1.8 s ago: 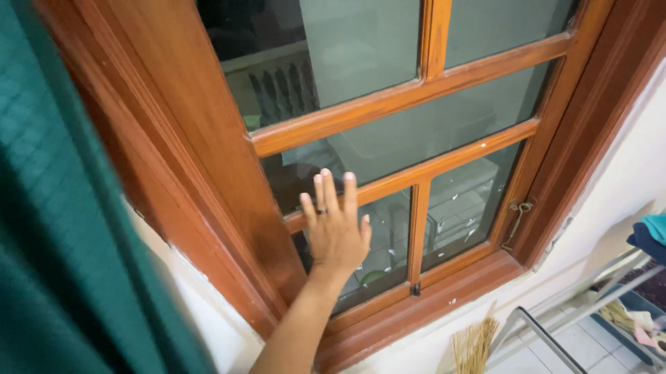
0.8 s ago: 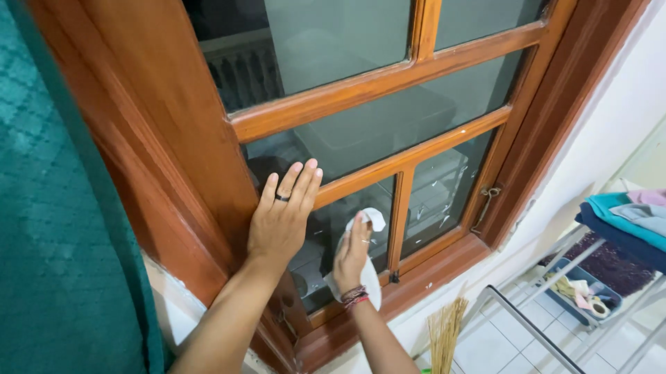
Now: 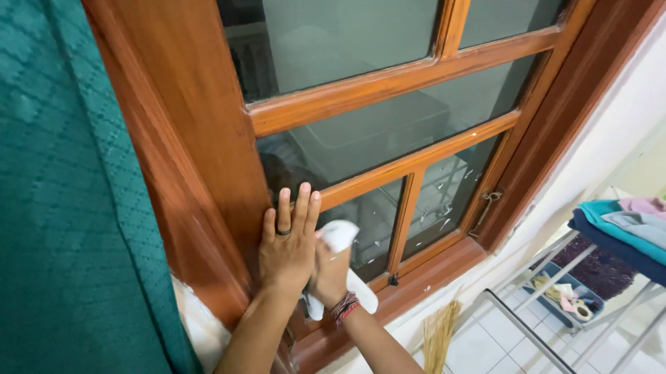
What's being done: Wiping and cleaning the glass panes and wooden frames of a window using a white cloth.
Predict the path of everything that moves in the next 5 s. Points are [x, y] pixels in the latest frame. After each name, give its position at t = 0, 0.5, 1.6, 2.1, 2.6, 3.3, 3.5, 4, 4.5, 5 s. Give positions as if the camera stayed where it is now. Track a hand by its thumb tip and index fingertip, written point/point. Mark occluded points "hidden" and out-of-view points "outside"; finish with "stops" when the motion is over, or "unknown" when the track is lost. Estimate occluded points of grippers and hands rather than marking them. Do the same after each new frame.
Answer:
white cloth: [336, 265] [362, 240] [400, 263] [380, 297] [370, 259] [358, 273] [365, 302] [369, 264] [374, 279] [343, 326]
left hand: [319, 232]/[315, 195] [339, 244]/[310, 189] [302, 247]/[280, 222] [308, 250]/[276, 228] [312, 260]/[277, 233] [312, 261]/[281, 236] [314, 261]/[280, 235] [310, 259]/[276, 235] [312, 260]/[279, 236] [315, 264]/[282, 239]
right hand: [320, 249]/[329, 224] [350, 221]/[363, 200] [394, 251]/[382, 246] [375, 290]/[361, 287] [353, 257]/[347, 247] [342, 265]/[342, 254] [358, 291]/[354, 286] [350, 259]/[349, 247] [374, 270]/[367, 266] [335, 327]/[320, 317]

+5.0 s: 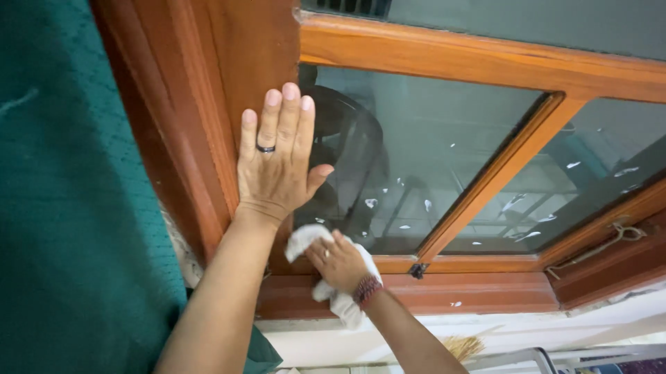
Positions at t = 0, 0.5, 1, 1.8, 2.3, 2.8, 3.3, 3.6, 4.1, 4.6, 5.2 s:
white cloth: [331, 270] [305, 253] [348, 243] [338, 257] [335, 273] [338, 211] [321, 273] [360, 231] [345, 240] [352, 254] [395, 250]
left hand: [333, 160]/[305, 101] [330, 159]/[307, 102] [329, 162]/[302, 106] [330, 164]/[302, 109] [333, 164]/[304, 110] [330, 164]/[304, 108] [334, 164]/[309, 110] [334, 165]/[310, 113] [338, 163]/[315, 111] [342, 165]/[327, 115] [350, 159]/[328, 105]
right hand: [321, 268]/[311, 248] [287, 245]/[278, 227] [354, 229]/[349, 209] [336, 257]/[324, 239] [325, 273]/[316, 258] [340, 197]/[335, 179] [331, 269]/[324, 255] [357, 218]/[355, 196] [338, 233]/[340, 219] [370, 246]/[372, 232] [377, 250]/[371, 237]

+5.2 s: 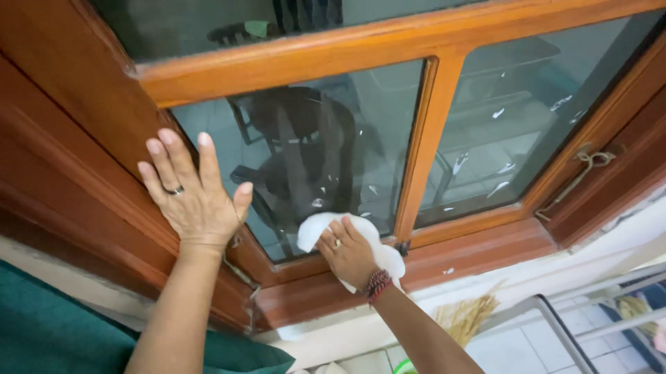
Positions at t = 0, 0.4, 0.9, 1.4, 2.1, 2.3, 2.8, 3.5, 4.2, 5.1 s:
white cloth: [347, 246] [354, 178] [351, 235] [351, 229] [363, 194] [364, 236] [374, 218] [375, 195] [369, 221] [350, 201]
left hand: [245, 179]/[201, 135] [246, 178]/[200, 134] [243, 183]/[194, 139] [242, 187]/[194, 143] [241, 188]/[193, 144] [242, 187]/[191, 143] [242, 189]/[194, 145] stops
right hand: [328, 250]/[320, 240] [337, 167]/[329, 143] [353, 228]/[346, 217] [351, 214]/[344, 197] [360, 182]/[352, 159] [362, 230]/[357, 219] [370, 209]/[365, 189] [366, 186]/[360, 161] [356, 217]/[356, 188] [328, 205]/[319, 180]

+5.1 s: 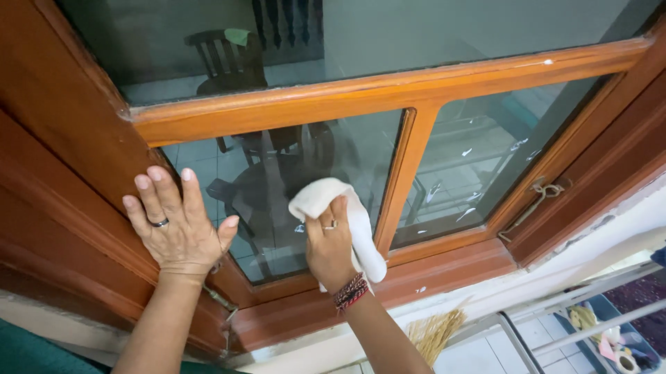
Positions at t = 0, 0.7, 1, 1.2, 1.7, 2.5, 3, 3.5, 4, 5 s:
white cloth: [335, 223] [315, 222] [305, 265] [317, 285] [307, 227] [273, 276] [265, 268] [271, 297] [282, 204] [281, 240]
left hand: [231, 213]/[183, 169] [234, 213]/[185, 170] [237, 212]/[186, 170] [234, 213]/[185, 170] [233, 215]/[187, 172] [238, 217]/[192, 174] stops
right hand: [314, 226]/[305, 202] [297, 228]/[291, 200] [289, 269]/[283, 256] [322, 282]/[314, 270] [282, 216]/[287, 201] [267, 266]/[265, 250] [263, 257]/[261, 244] [260, 290]/[252, 273] [268, 187]/[256, 168] [278, 218]/[286, 208]

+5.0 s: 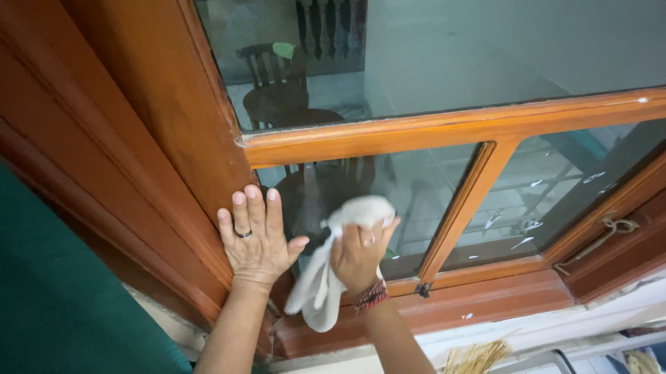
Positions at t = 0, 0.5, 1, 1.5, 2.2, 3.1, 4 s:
white cloth: [340, 255] [351, 260] [399, 256] [331, 295] [343, 302] [358, 299] [360, 307]
right hand: [337, 233]/[345, 225] [332, 244]/[335, 230] [390, 240]/[387, 230] [309, 287]/[302, 274] [311, 297]/[305, 286] [328, 314]/[328, 294] [329, 315]/[328, 302]

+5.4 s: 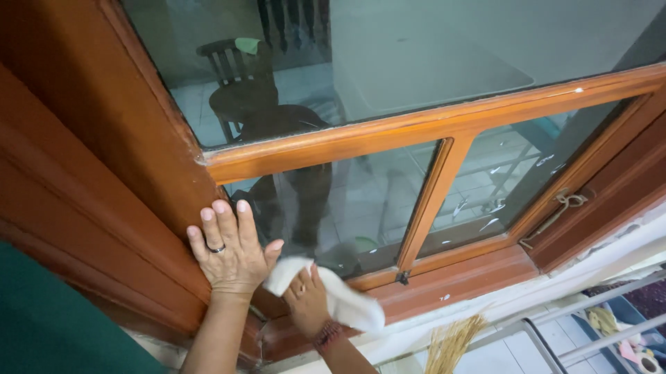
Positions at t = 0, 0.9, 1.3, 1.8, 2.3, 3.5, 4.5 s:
white cloth: [323, 292] [322, 282] [363, 264] [360, 222] [333, 293] [356, 282] [345, 298]
left hand: [277, 239]/[240, 200] [271, 243]/[223, 208] stops
right hand: [290, 290]/[283, 272] [302, 280]/[285, 267] [365, 246]/[361, 241] [348, 215]/[334, 208] [301, 299]/[296, 288] [355, 257]/[377, 250] [311, 300]/[313, 287]

